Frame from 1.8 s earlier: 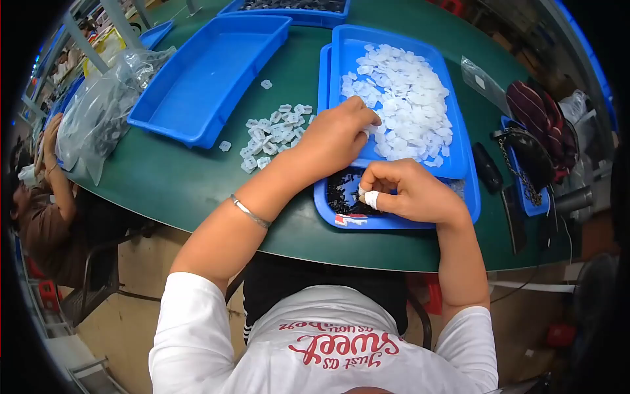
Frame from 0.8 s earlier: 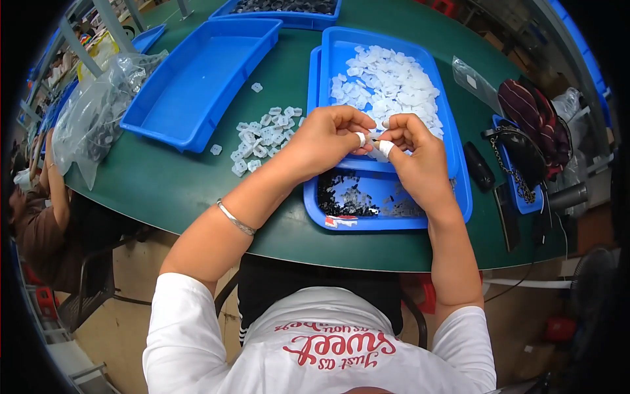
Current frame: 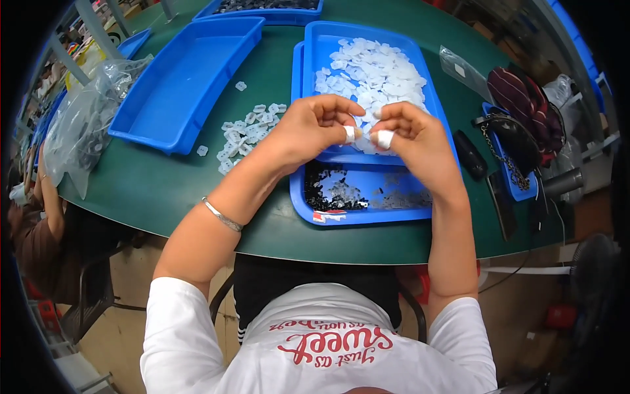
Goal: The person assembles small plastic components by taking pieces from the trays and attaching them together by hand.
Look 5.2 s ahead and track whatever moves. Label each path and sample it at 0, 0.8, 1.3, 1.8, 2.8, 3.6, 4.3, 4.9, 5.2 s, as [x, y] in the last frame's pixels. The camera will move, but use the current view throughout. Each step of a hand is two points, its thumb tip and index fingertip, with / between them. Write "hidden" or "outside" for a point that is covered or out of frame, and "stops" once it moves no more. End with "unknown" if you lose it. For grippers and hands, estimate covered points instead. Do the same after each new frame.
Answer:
right hand: [381, 135]/[379, 120] [390, 192]/[381, 183] [385, 196]/[377, 190] [383, 200]/[379, 194] [380, 143]/[369, 137] [376, 132]/[377, 122] [376, 135]/[374, 127] stops

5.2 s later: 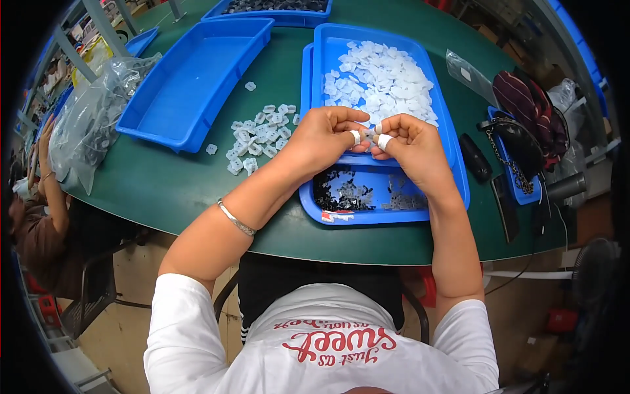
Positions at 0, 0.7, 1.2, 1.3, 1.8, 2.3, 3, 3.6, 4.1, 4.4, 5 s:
left hand: [362, 134]/[366, 120] [311, 100]/[313, 91] [307, 94]/[304, 91] [341, 112]/[348, 100] [369, 139]/[376, 133] [366, 132]/[376, 123] [364, 131]/[377, 123] [362, 131]/[374, 119] [369, 136]/[377, 126] [365, 129]/[368, 122] [366, 126]/[372, 123]
right hand: [383, 139]/[377, 131] [371, 178]/[369, 176] [395, 189]/[392, 187] [397, 186]/[396, 184] [395, 196]/[393, 193] [393, 183]/[383, 178] [364, 196]/[353, 190] [388, 132]/[380, 130] [385, 130]/[380, 125] [386, 132]/[382, 126] [388, 128]/[389, 125]

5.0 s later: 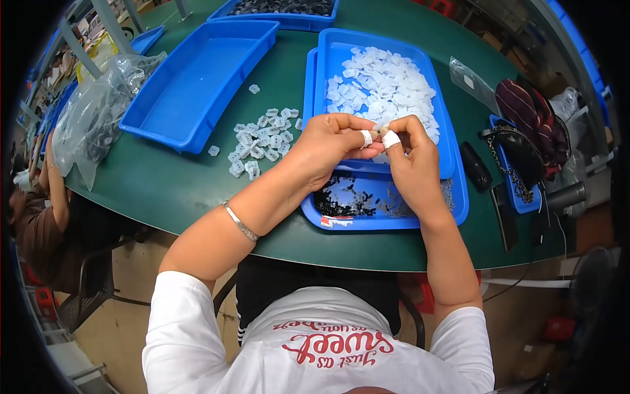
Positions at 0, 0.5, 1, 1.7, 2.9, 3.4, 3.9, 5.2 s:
translucent white plastic piece: [379, 133] [380, 133] [368, 126] [363, 121] [364, 121] [365, 123] [367, 125] [379, 130]
small black plastic insert: hidden hidden hidden hidden [365, 122] [366, 124] hidden [379, 130]
left hand: [367, 133]/[373, 130] [376, 135]/[378, 133] [367, 124]/[371, 113] [357, 120]/[365, 112] [362, 120]/[367, 113] [363, 123]/[368, 115] [365, 124]/[371, 116] [370, 132]/[372, 120]
right hand: [389, 135]/[390, 133] [385, 134]/[386, 130] [400, 152]/[394, 146] [376, 191]/[368, 184] [386, 201]/[376, 194] [383, 202]/[375, 195] [378, 206]/[366, 197] [387, 130]/[381, 131]

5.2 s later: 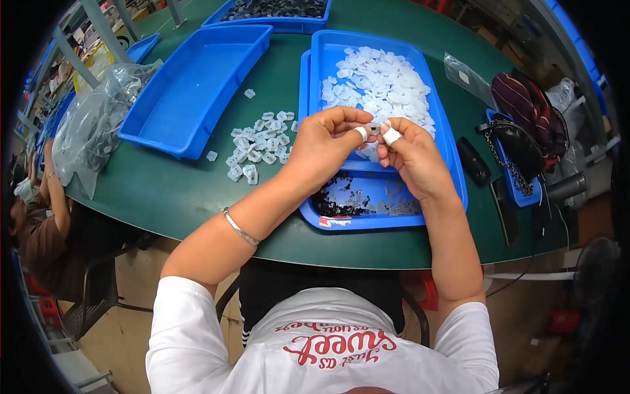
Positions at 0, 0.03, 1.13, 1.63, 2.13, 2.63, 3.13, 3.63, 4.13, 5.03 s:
translucent white plastic piece: hidden hidden hidden hidden hidden [361, 128] [363, 128] [361, 132] [368, 129] [370, 138]
left hand: [365, 131]/[367, 119] [366, 131]/[368, 118] [365, 133]/[369, 119] [282, 105]/[277, 107] [349, 148]/[361, 134] [359, 137]/[361, 125] [356, 128]/[365, 122] [354, 132]/[363, 124] [359, 133]/[365, 124] [366, 141]/[370, 124]
right hand: [381, 128]/[376, 130] [383, 128]/[378, 129] [379, 135]/[376, 130] [374, 193]/[364, 183] [361, 205]/[351, 201] [350, 206]/[340, 201] [354, 195]/[349, 192] [363, 161]/[358, 149] [379, 142]/[379, 130] [386, 140]/[382, 127]

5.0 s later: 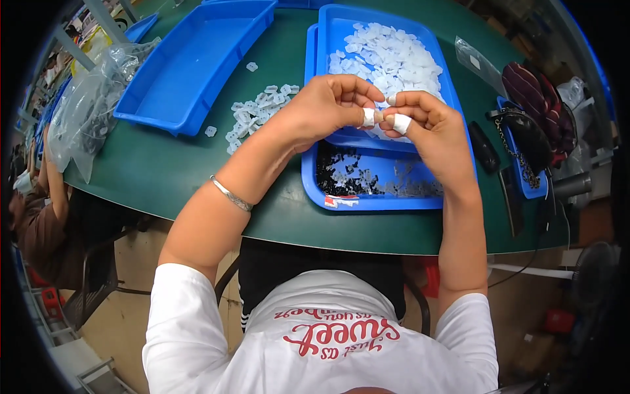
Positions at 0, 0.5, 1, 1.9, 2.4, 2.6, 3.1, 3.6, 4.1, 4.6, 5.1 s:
left hand: [376, 118]/[380, 101] [375, 112]/[373, 99] [374, 113]/[376, 103] [373, 113]/[379, 103] [370, 116]/[377, 104] [371, 120]/[379, 106] [372, 111]/[376, 101] [371, 110]/[373, 100] [372, 114]/[380, 97] [371, 109]/[376, 95] [327, 70]/[331, 66]
right hand: [398, 117]/[393, 104] [382, 175]/[377, 166] [382, 158]/[387, 152] [397, 108]/[390, 106] [391, 120]/[388, 114] [391, 120]/[388, 114] [395, 114]/[390, 106] [389, 116]/[390, 105] [389, 117]/[393, 105] [392, 116]/[388, 108] [373, 137]/[369, 131]

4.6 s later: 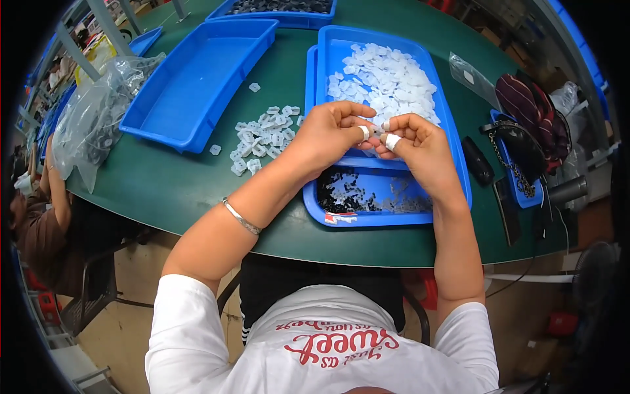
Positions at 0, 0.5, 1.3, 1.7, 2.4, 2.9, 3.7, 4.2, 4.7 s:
translucent white plastic piece: hidden hidden hidden [344, 112] [351, 104] [363, 154] [370, 153] [375, 152] [374, 145]
left hand: [368, 129]/[373, 115] [326, 92]/[330, 88] [341, 140]/[351, 133] [335, 111]/[347, 105] [349, 100]/[352, 95] [371, 129]/[374, 129] [351, 201]/[360, 196] [363, 152]/[379, 144] [363, 146]/[378, 137]
right hand: [388, 135]/[384, 128] [370, 156]/[366, 151] [364, 178]/[358, 175] [367, 145]/[364, 141] [364, 134]/[364, 131] [384, 142]/[378, 137] [391, 133]/[389, 129] [391, 148]/[384, 141] [391, 150]/[384, 140]

